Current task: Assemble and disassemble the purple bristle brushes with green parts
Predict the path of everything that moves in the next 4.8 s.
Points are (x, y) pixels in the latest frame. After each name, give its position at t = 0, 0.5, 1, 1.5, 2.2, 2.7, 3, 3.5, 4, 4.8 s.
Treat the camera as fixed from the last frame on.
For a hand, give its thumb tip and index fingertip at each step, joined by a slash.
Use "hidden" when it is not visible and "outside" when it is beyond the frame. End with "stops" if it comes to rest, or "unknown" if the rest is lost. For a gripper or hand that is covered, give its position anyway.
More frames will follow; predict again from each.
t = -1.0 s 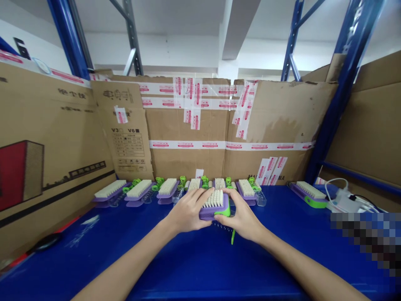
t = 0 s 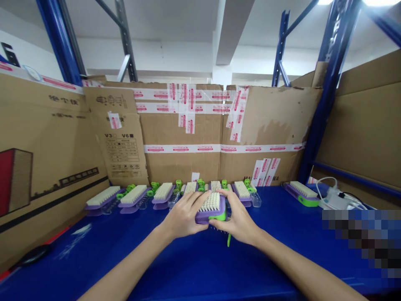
left hand: (206, 216)/(211, 191) (204, 218)/(211, 193) (205, 216)/(211, 191) (206, 215)/(209, 189) (213, 220)/(212, 191) (211, 223)/(210, 191) (210, 221)/(210, 191) (209, 219)/(210, 192) (207, 212)/(210, 189) (202, 205)/(213, 194)

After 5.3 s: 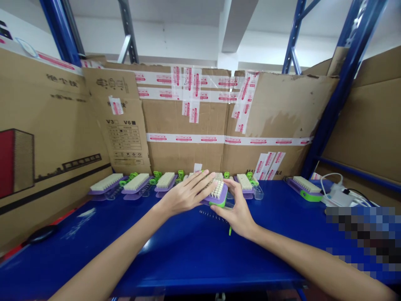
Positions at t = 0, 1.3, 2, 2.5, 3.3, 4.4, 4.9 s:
left hand: (207, 197)/(217, 183) (207, 203)/(215, 180) (209, 201)/(212, 179) (197, 185)/(206, 179) (203, 193)/(212, 183) (209, 203)/(211, 182) (210, 204)/(212, 184)
right hand: (211, 205)/(223, 181) (212, 200)/(225, 181) (213, 200)/(224, 187) (208, 201)/(220, 185) (209, 205)/(221, 187) (211, 203)/(216, 185) (211, 203)/(216, 187)

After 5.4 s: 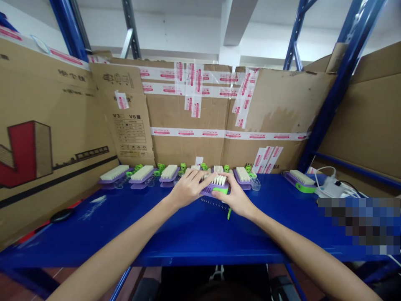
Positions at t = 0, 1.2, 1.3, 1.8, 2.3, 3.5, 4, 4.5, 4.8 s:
left hand: (209, 187)/(217, 173) (210, 185)/(217, 173) (209, 183)/(218, 174) (211, 191)/(214, 177) (209, 188)/(217, 176) (216, 191)/(216, 174) (212, 193)/(216, 175) (215, 198)/(217, 173) (215, 199)/(217, 175)
right hand: (211, 192)/(218, 176) (213, 193)/(218, 173) (212, 193)/(219, 173) (215, 198)/(216, 174) (211, 198)/(217, 174) (214, 188)/(222, 177) (214, 195)/(220, 173) (211, 200)/(217, 174) (212, 203)/(218, 172)

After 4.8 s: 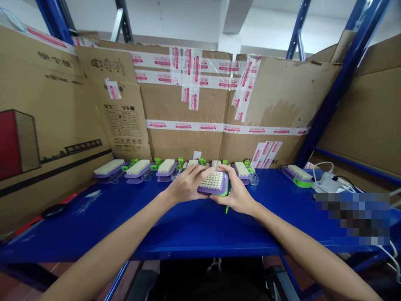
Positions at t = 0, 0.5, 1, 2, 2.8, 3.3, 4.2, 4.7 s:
purple brush with white bristles: (211, 183) (210, 183) (211, 185) (195, 159) (208, 171) (213, 175) (214, 177) (212, 180)
green U-shaped plastic clip: (225, 190) (225, 188) (226, 190) (215, 195) (213, 208) stops
left hand: (212, 194)/(214, 169) (209, 192)/(213, 170) (208, 193)/(214, 172) (198, 169)/(189, 146) (206, 180)/(205, 158) (206, 179)/(208, 161) (203, 179)/(211, 177) (201, 179)/(206, 182)
right hand: (210, 197)/(216, 166) (214, 200)/(214, 167) (212, 206)/(216, 168) (211, 204)/(207, 179) (217, 185)/(224, 164) (221, 185)/(223, 164) (222, 189)/(218, 174) (219, 193)/(213, 178)

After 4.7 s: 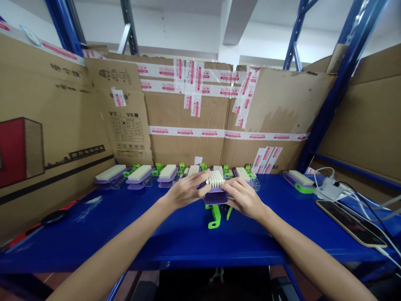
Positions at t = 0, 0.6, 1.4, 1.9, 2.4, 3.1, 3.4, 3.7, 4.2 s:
left hand: (203, 185)/(209, 189) (204, 187)/(211, 189) (208, 189)/(211, 178) (209, 188)/(212, 175) (206, 185)/(212, 179) (208, 187)/(217, 186) (207, 187)/(216, 194) (210, 187)/(206, 169) (213, 196)/(206, 166)
right hand: (222, 200)/(216, 184) (221, 201)/(216, 183) (220, 195)/(220, 175) (221, 196)/(222, 175) (221, 195)/(225, 176) (207, 213)/(228, 167) (211, 207)/(226, 168) (217, 204)/(223, 171) (218, 200)/(223, 169)

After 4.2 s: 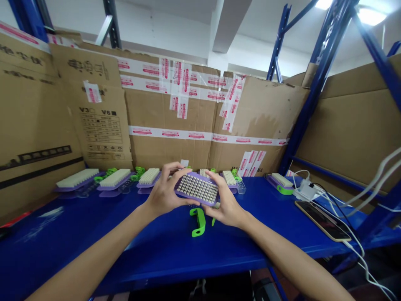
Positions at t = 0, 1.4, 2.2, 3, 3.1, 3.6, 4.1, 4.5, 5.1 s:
left hand: (198, 201)/(191, 169) (200, 195)/(200, 182) (200, 193)/(198, 189) (200, 191)/(200, 179) (201, 197)/(201, 175) (202, 199)/(205, 179) (200, 192)/(205, 182) (203, 204)/(202, 177) (199, 195)/(201, 184)
right hand: (203, 205)/(208, 172) (208, 199)/(208, 182) (208, 195)/(208, 185) (203, 200)/(206, 179) (203, 197)/(207, 180) (203, 199)/(205, 179) (204, 198)/(205, 185) (203, 196)/(204, 181) (203, 198)/(204, 180)

